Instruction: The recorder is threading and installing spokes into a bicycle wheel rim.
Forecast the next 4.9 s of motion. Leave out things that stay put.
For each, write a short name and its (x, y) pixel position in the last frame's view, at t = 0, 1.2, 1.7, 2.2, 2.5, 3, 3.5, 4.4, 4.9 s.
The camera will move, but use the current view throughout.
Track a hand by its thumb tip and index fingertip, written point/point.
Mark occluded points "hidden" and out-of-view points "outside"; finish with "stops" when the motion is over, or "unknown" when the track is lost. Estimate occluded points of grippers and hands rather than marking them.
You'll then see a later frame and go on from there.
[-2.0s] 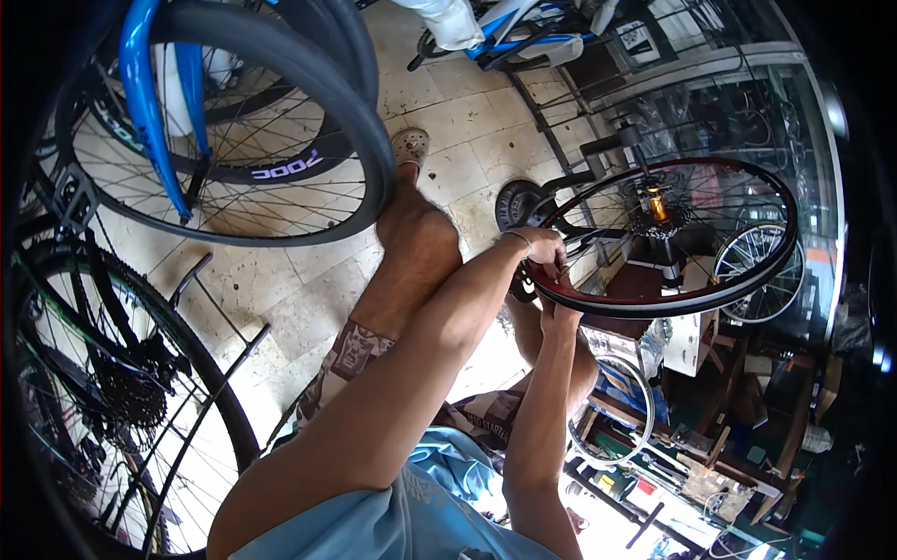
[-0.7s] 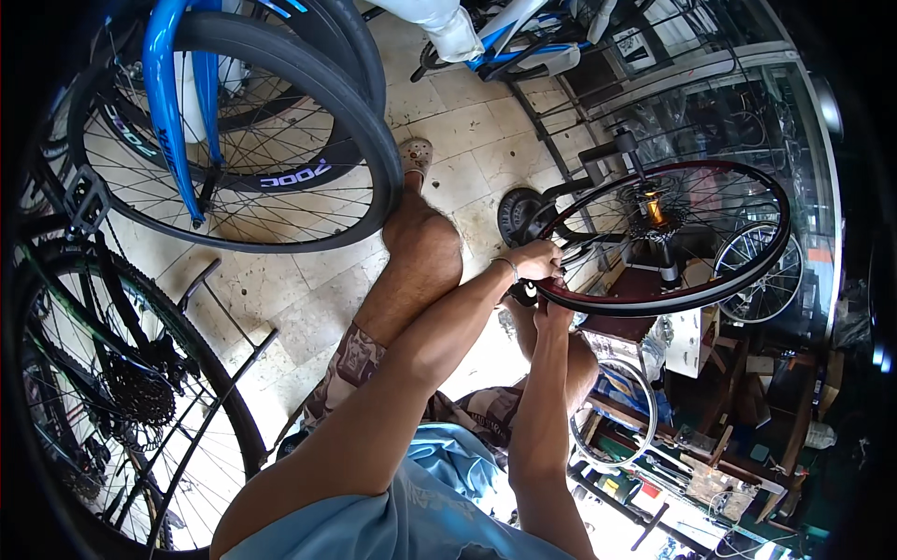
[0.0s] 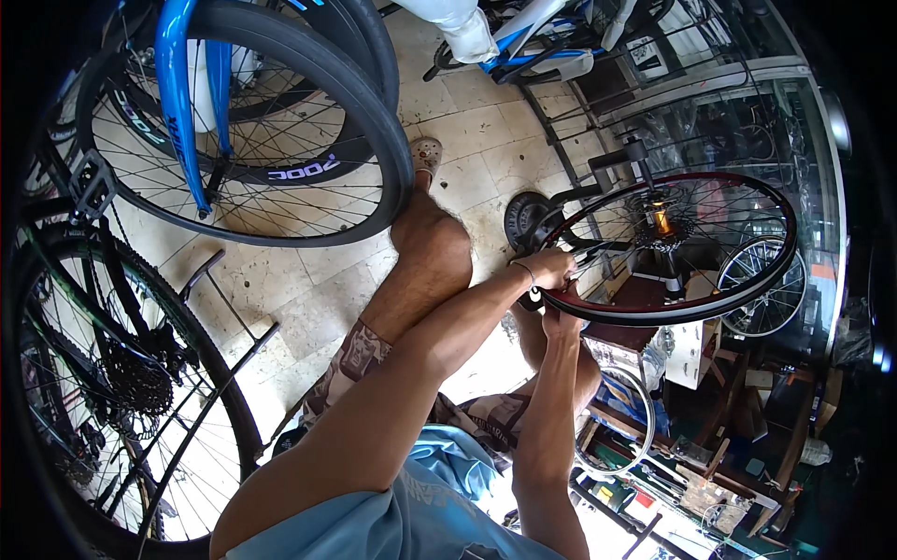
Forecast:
small metal spoke wrench: (570, 276) (573, 251) (552, 263) (560, 273) (562, 274) (567, 274) (554, 271) hidden hidden
left hand: (558, 278)/(556, 281) (566, 253)/(572, 243) (542, 260)/(551, 256) (548, 266)/(563, 273) (553, 270)/(565, 272) (556, 273)/(553, 272) (552, 271)/(550, 274) (562, 282)/(571, 271) (556, 282)/(566, 278)
right hand: (576, 281)/(564, 275) (587, 278)/(563, 275) (581, 276)/(556, 265) (569, 284)/(563, 277) (570, 282)/(560, 281) (566, 280)/(558, 277) (575, 280)/(564, 278) (575, 260)/(563, 267) (568, 267)/(561, 279)

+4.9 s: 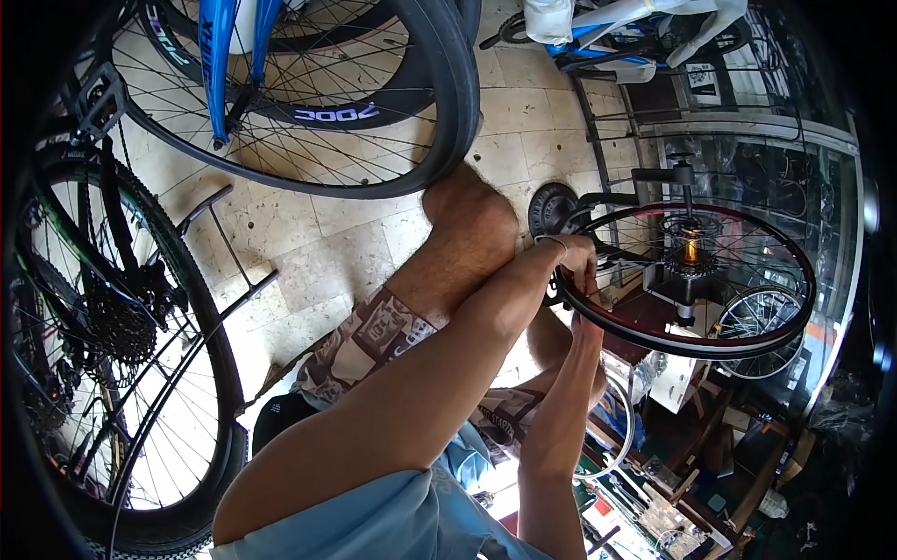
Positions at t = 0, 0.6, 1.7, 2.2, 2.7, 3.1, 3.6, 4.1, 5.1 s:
small metal spoke wrench: hidden hidden (574, 211) (576, 214) (578, 258) (587, 272) (574, 274) (572, 268) (574, 276)
left hand: (579, 286)/(589, 284) (567, 279)/(572, 274) (567, 221)/(566, 210) (571, 225)/(569, 213) (571, 260)/(576, 257) (577, 275)/(583, 276) (572, 270)/(583, 276) (562, 275)/(568, 274) (570, 281)/(572, 273)
right hand: (593, 274)/(583, 284) (585, 282)/(580, 283) (641, 323)/(626, 314) (612, 287)/(595, 279) (606, 293)/(590, 284) (582, 297)/(586, 287) (568, 294)/(571, 285) (572, 285)/(566, 281) (575, 284)/(570, 283)

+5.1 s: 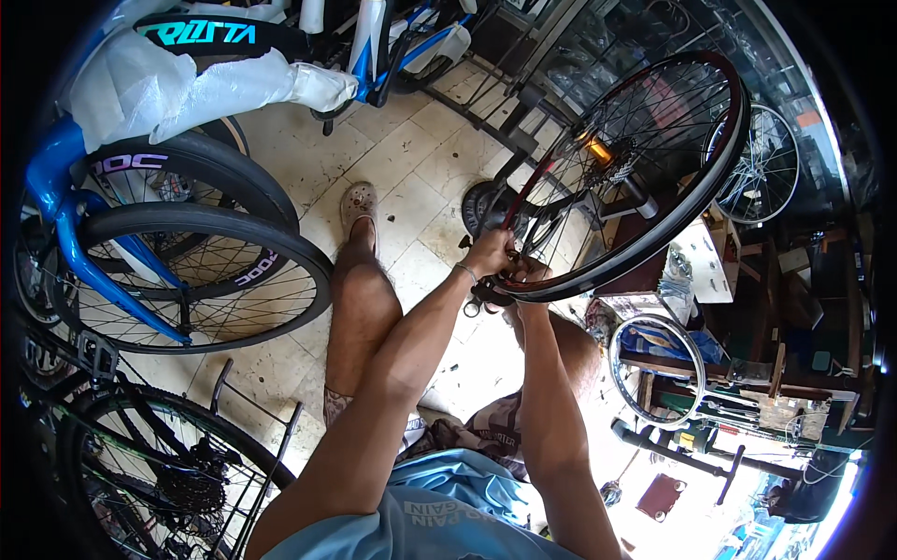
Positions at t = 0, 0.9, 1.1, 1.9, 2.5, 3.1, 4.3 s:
small metal spoke wrench: (513, 258) (496, 257) (502, 260) (506, 240) (518, 241) (530, 241) (520, 257)
left hand: (513, 265)/(509, 256) (492, 264)/(497, 263) (502, 253)/(509, 254) (496, 249)/(515, 243) (512, 254)/(519, 249) (528, 251)/(534, 238) (519, 265)/(528, 260)
right hand: (518, 265)/(515, 266) (508, 267)/(508, 263) (515, 263)/(511, 260) (519, 256)/(508, 253) (523, 255)/(513, 255) (560, 256)/(549, 257) (532, 256)/(516, 259)

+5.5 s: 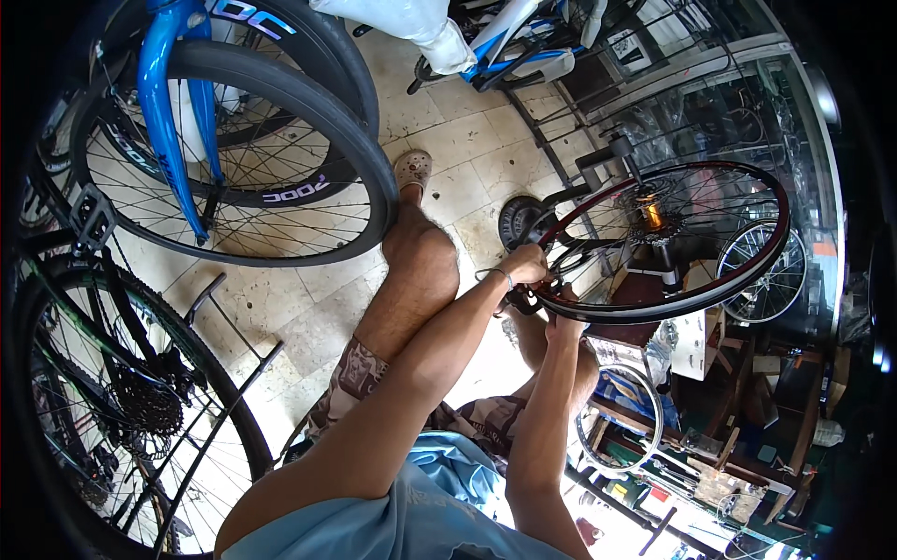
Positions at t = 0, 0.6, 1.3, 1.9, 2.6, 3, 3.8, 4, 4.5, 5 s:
small metal spoke wrench: (545, 277) (556, 271) hidden hidden (552, 264) (542, 259) (548, 269) (550, 271) (555, 283) (554, 281)
left hand: (541, 280)/(540, 280) (548, 275)/(556, 275) (551, 284)/(555, 276) (557, 268)/(556, 265) (534, 252)/(538, 249) (531, 256)/(535, 253) (537, 255)/(541, 253) (541, 262)/(546, 261) (549, 285)/(556, 287) (541, 281)/(541, 279)
right hand: (570, 286)/(561, 285) (565, 278)/(555, 273) (565, 277)/(556, 278) (571, 278)/(558, 276) (565, 279)/(553, 279) (565, 278)/(549, 286) (561, 282)/(552, 285) (566, 284)/(554, 283) (562, 288)/(553, 285) (550, 285)/(546, 281)

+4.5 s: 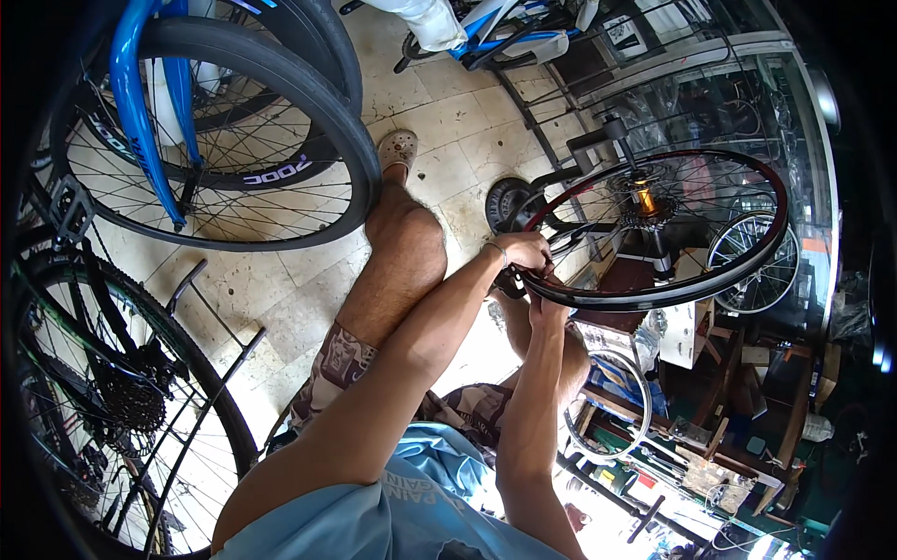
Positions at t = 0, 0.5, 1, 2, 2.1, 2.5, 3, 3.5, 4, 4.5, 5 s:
left hand: (538, 269)/(545, 270) (529, 264)/(529, 262) (534, 258)/(535, 253) (530, 253)/(542, 254) (540, 258)/(549, 264) (542, 263)/(538, 257) (537, 260)/(531, 258) (536, 258)/(536, 264) (536, 253)/(542, 259) (548, 265)/(553, 263) (542, 264)/(547, 257)

